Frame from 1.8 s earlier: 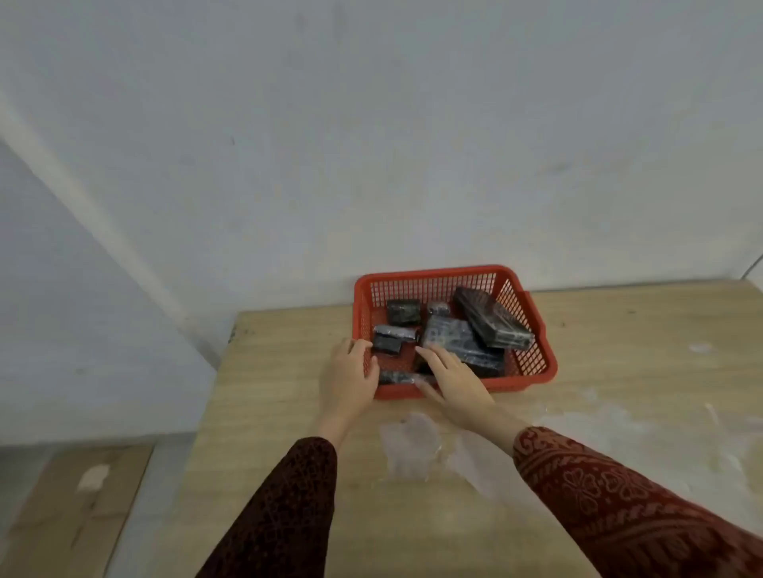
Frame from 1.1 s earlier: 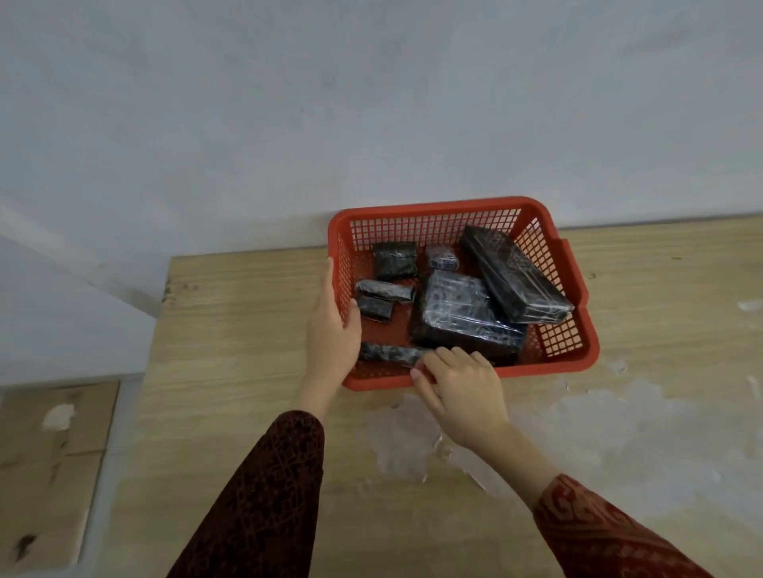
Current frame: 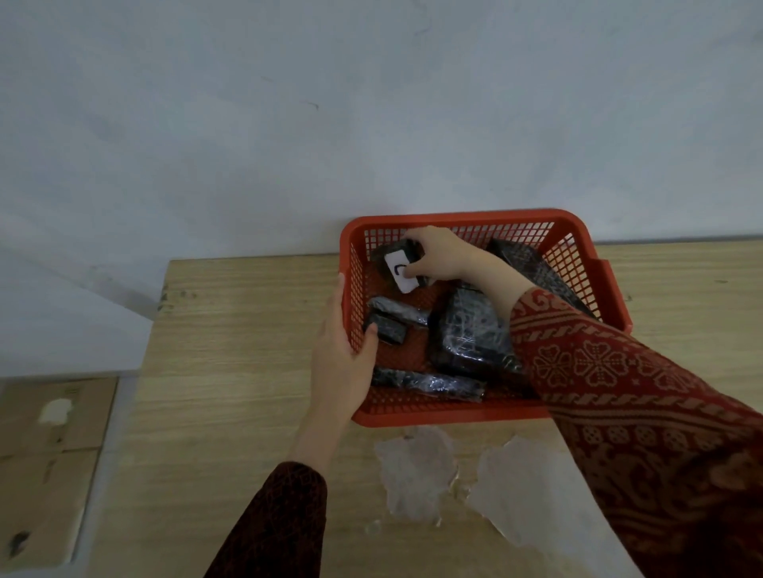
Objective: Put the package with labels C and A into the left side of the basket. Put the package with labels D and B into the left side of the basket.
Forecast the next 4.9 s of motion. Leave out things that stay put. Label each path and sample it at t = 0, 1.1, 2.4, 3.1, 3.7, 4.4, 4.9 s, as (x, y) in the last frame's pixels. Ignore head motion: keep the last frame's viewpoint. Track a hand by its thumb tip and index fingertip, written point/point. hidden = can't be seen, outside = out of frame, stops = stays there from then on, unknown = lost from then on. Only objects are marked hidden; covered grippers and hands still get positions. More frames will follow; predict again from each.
small purplish package with wide C/D label: (464, 270) (464, 270) (464, 270) (464, 270) (464, 270) (466, 272) (463, 245)
long black package labeled A: (539, 273) (539, 273) (539, 273) (571, 303) (692, 479) (696, 443) (696, 443)
left hand: (375, 324)/(342, 270) (367, 323)/(341, 274) (360, 323)/(343, 278) (436, 424)/(435, 408) (434, 426)/(432, 410) (374, 354)/(356, 316) (367, 354)/(345, 308)
right hand: (403, 274)/(404, 251) (414, 317)/(396, 297) (439, 314)/(440, 290) (588, 379)/(573, 336) (646, 567)/(652, 527) (471, 313)/(493, 279) (481, 251)/(483, 264)

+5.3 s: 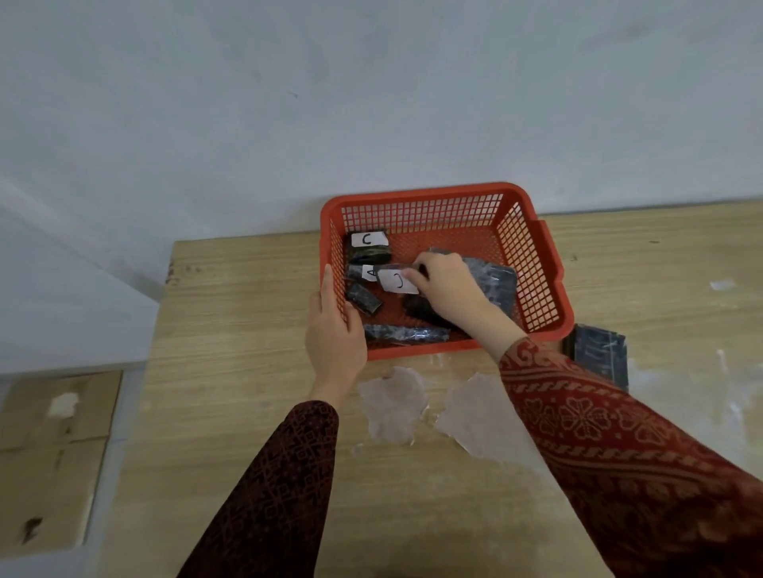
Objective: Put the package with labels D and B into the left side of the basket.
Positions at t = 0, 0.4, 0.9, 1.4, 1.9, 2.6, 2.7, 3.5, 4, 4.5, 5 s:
small purplish package with wide C/D label: (399, 279) (384, 276) (383, 274) (383, 274) (367, 275) (353, 281) (352, 281) (359, 285) (366, 287) (362, 289) (373, 293)
right hand: (404, 269)/(417, 277) (381, 260)/(394, 259) (391, 254)/(388, 255) (382, 283)/(390, 260) (368, 285)/(388, 270) (369, 311)/(355, 307) (367, 311)/(355, 309) (366, 306)/(364, 298) (382, 291)/(376, 284) (377, 308)/(376, 305) (392, 270)/(383, 263)

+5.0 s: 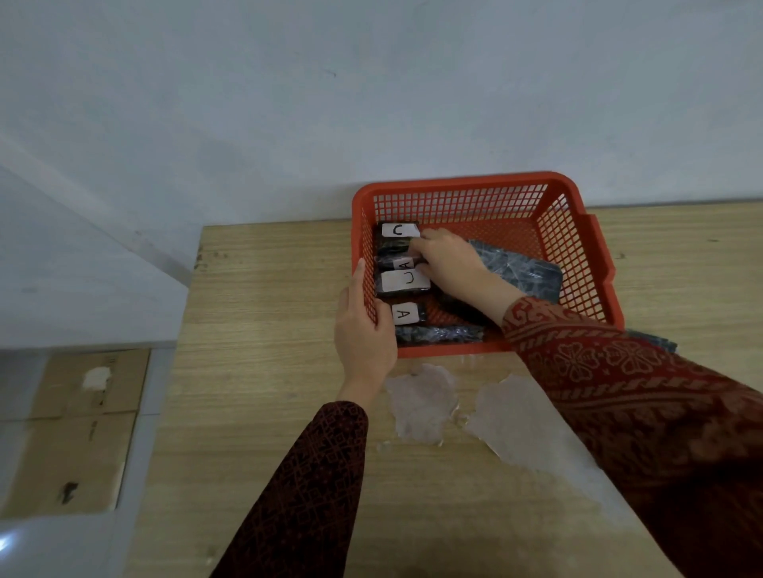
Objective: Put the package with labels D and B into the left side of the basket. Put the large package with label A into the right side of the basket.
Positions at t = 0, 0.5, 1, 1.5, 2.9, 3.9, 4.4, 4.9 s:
large wide wrapped package labeled A: (510, 280) (510, 280) (527, 289) (602, 265) (594, 348) (525, 255) (506, 232) (505, 232)
left hand: (375, 302)/(357, 260) (376, 301)/(358, 260) (401, 297)/(397, 263) (484, 267)/(459, 229) (504, 278)/(502, 261) (479, 273)/(440, 242) (488, 269)/(453, 228) (436, 296)/(434, 291)
right hand: (425, 263)/(416, 256) (427, 267)/(416, 255) (492, 295)/(492, 270) (522, 323)/(569, 249) (550, 283)/(564, 244) (576, 272)/(580, 249) (534, 266)/(541, 241) (464, 331)/(459, 307)

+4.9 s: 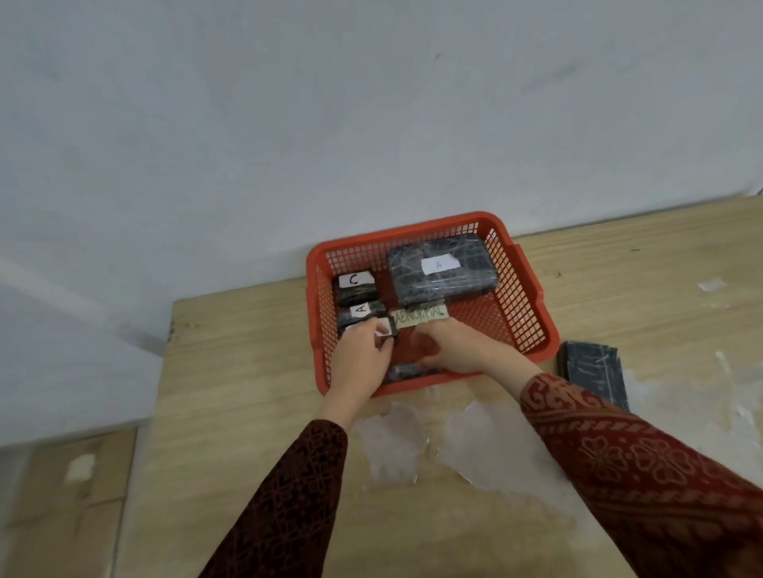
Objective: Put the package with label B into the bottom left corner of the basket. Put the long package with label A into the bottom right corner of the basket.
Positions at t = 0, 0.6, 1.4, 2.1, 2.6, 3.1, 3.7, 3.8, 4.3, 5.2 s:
long black package labeled A: (595, 381) (595, 381) (595, 381) (620, 410) (573, 344) (427, 343) (398, 397) (401, 412) (463, 309) (448, 320)
left hand: (389, 336)/(387, 331) (374, 376)/(376, 365) (386, 349)/(385, 350) (576, 395)/(624, 378) (585, 335)/(565, 301) (383, 335)/(331, 307) (399, 349)/(373, 297) (415, 362)/(399, 304) (383, 338)/(379, 330) (425, 346)/(407, 318)
right hand: (420, 365)/(415, 343) (429, 346)/(419, 351) (425, 359)/(423, 339) (597, 461)/(639, 429) (663, 344)/(645, 334) (488, 338)/(490, 323) (422, 389)/(429, 352) (430, 364)/(443, 324) (512, 301)/(537, 295) (485, 316)/(514, 306)

